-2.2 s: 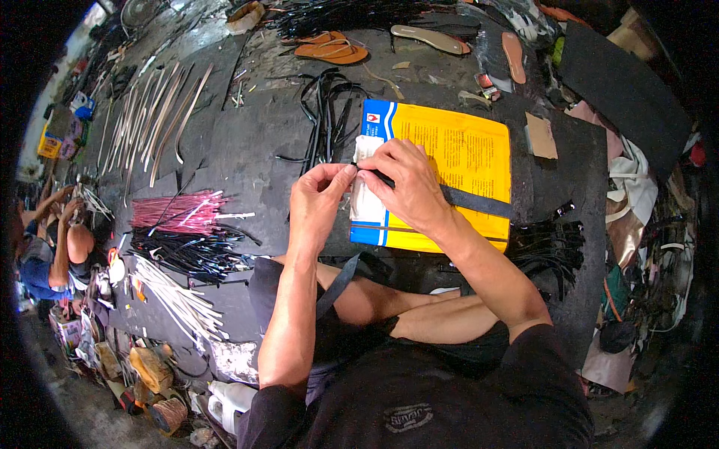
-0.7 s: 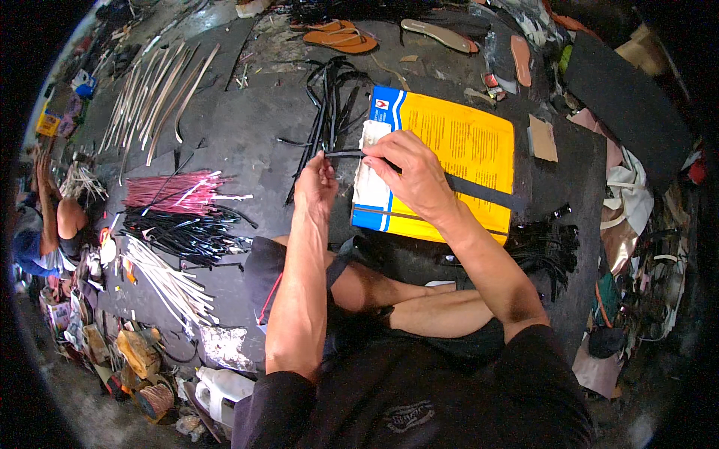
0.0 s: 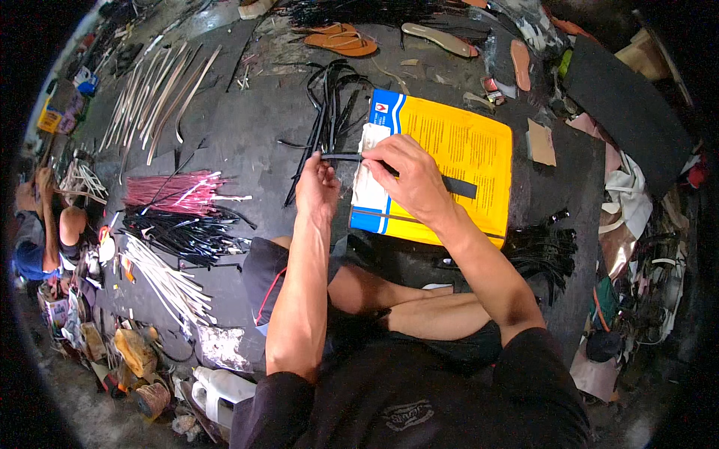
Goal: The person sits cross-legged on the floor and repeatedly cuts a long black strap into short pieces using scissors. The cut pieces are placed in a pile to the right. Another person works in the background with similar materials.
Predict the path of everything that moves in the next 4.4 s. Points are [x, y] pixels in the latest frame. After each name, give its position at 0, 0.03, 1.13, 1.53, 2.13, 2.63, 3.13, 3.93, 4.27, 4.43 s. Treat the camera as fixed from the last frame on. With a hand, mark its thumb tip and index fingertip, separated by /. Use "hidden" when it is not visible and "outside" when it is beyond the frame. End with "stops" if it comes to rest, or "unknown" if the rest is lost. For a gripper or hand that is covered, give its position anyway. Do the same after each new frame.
black strap: [357, 158] [355, 157] [347, 153] [335, 159] [325, 159] [311, 153] [324, 144] [332, 140] [319, 118] [323, 53]
left hand: [313, 152]/[321, 160] [310, 150]/[320, 158] [332, 149]/[339, 159] [342, 154]/[344, 166] [320, 155]/[321, 168] [286, 150]/[296, 159] [362, 146]/[353, 159] [364, 149]/[350, 155] [304, 100]/[310, 90] [322, 35]/[339, 26]
right hand: [370, 167]/[371, 158] [370, 167]/[372, 158] [369, 166]/[373, 155] [371, 166]/[375, 158] [372, 162]/[374, 154] [368, 162]/[369, 154] [388, 160]/[387, 153] [376, 180]/[374, 154] [380, 180]/[388, 141] [405, 191]/[416, 152]

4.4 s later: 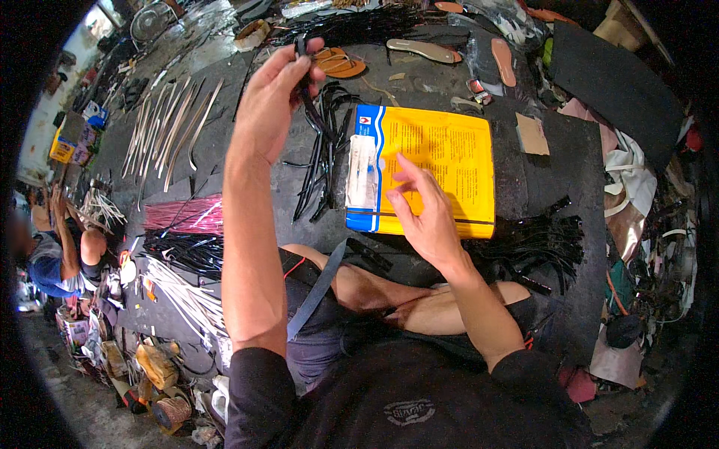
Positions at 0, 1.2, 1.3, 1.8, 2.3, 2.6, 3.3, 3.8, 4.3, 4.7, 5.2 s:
black strap: [320, 287] [475, 220] [475, 214] [449, 205] [425, 167] [430, 174] [434, 168] [426, 167] stops
left hand: [302, 69]/[316, 59] [340, 213]/[339, 213] [380, 194]/[375, 187] [370, 213]/[365, 213] [341, 160]/[343, 167] [355, 162]/[351, 165] [349, 162]/[349, 165] [346, 157]/[349, 166] [348, 162]/[351, 168] [338, 167]/[342, 170] [334, 160]/[345, 167]
right hand: [393, 195]/[398, 159] [513, 219]/[512, 219] [503, 219]/[500, 219] [523, 197]/[525, 196] [522, 186]/[529, 194] [515, 174]/[519, 172] [370, 163]/[365, 156] [360, 173]/[363, 161] stops

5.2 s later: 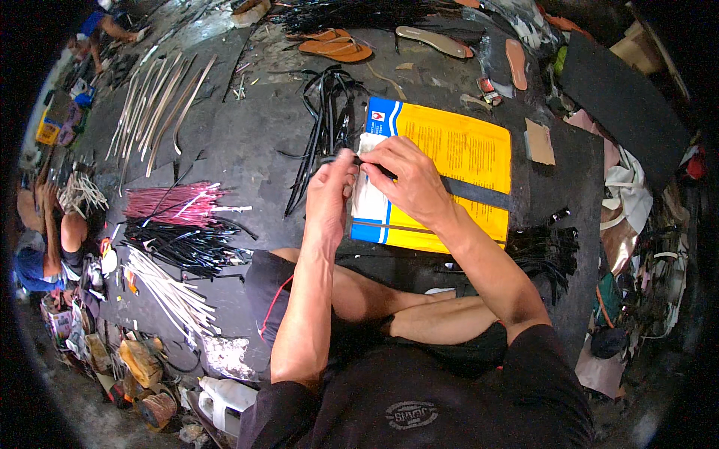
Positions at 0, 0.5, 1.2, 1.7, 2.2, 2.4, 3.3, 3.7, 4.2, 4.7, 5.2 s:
black strap: [452, 186] [452, 187] [449, 188] [446, 186] [403, 175] [385, 172] [362, 166] [358, 166] [340, 169] [321, 170] [300, 178]
left hand: [337, 156]/[348, 164] [335, 161]/[337, 172] [327, 150]/[351, 165] [341, 161]/[343, 176] [348, 160]/[350, 173] [328, 157]/[334, 170] [352, 158]/[352, 177] [347, 162]/[349, 177] [334, 163]/[334, 177] [325, 164]/[326, 178] [312, 168]/[315, 181]

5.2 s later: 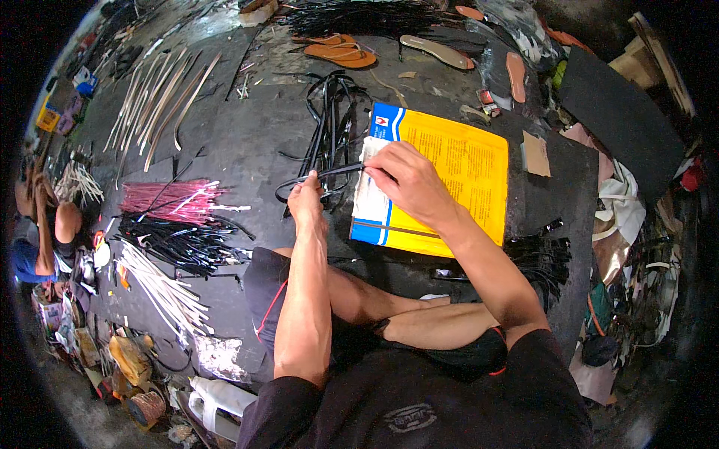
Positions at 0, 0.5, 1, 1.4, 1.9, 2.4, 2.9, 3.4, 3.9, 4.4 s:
black strap: [301, 180] [283, 113] hidden hidden hidden hidden hidden hidden hidden hidden
black strap: hidden hidden hidden [515, 299] [506, 301] [552, 255] [510, 250] [454, 291] [479, 271] [510, 294]
black strap: hidden hidden hidden [515, 299] [505, 300] [549, 253] [503, 246] [438, 283] [399, 267] [346, 297]
left hand: [312, 170]/[315, 184] [254, 101]/[264, 102] [288, 205]/[286, 196] [302, 217]/[287, 222] [323, 247]/[315, 249] [493, 309]/[498, 289] [482, 259]/[480, 256] [447, 288]/[443, 291] [364, 278]/[359, 278] [216, 292]/[210, 295]
right hand: [374, 176]/[375, 168] [385, 210]/[391, 171] [522, 304]/[526, 297] [502, 307]/[492, 308] [506, 300]/[514, 297] [570, 275]/[567, 253] [525, 253]/[537, 235] [455, 305]/[459, 293] [513, 275]/[517, 272] [583, 291]/[585, 297]

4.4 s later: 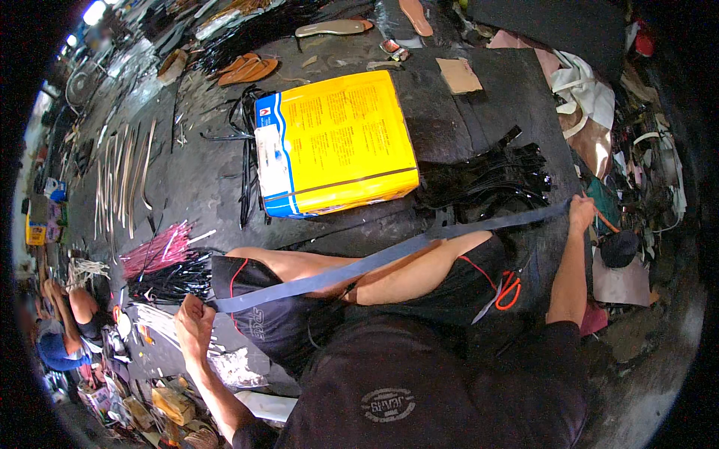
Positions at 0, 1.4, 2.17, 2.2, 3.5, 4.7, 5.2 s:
black strap: [500, 222] [344, 145] [362, 143] [361, 143] [356, 139] [352, 139] [361, 140]
black strap: [326, 278] [310, 273] stops
left hand: [204, 308]/[200, 312] [266, 157]/[266, 162] [265, 154]/[266, 158] [264, 154]/[266, 158] [262, 156]/[270, 161] [259, 153]/[267, 161] [264, 169]/[270, 177]
right hand: [575, 192]/[581, 198] [486, 123]/[490, 112] [280, 151]/[275, 145] [281, 152]/[275, 146] [278, 154]/[273, 146] stops

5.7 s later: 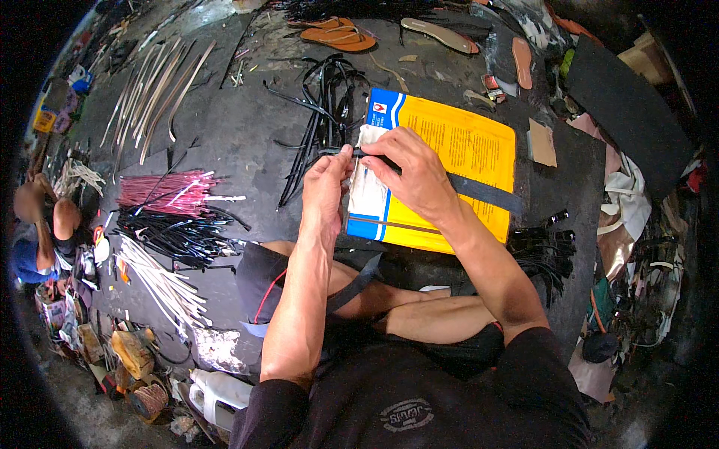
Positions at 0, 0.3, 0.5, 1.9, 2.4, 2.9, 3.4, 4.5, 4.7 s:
black strap: [452, 182] [392, 165] [377, 161] [352, 157] [318, 156] [305, 158] [293, 161] hidden hidden
left hand: [345, 146]/[350, 162] [336, 152]/[338, 168] [325, 149]/[329, 164] [340, 144]/[345, 161] [345, 152]/[349, 168] [327, 153]/[329, 168] [318, 155]/[318, 167] [290, 214]/[279, 206] [314, 257]/[298, 238]
right hand: [368, 164]/[371, 151] [372, 165]/[374, 155] [369, 162]/[371, 155] [378, 162]/[380, 154] [375, 169]/[378, 156] [368, 170]/[373, 161] [372, 173]/[373, 163] [512, 298]/[516, 291] [510, 296]/[513, 289]

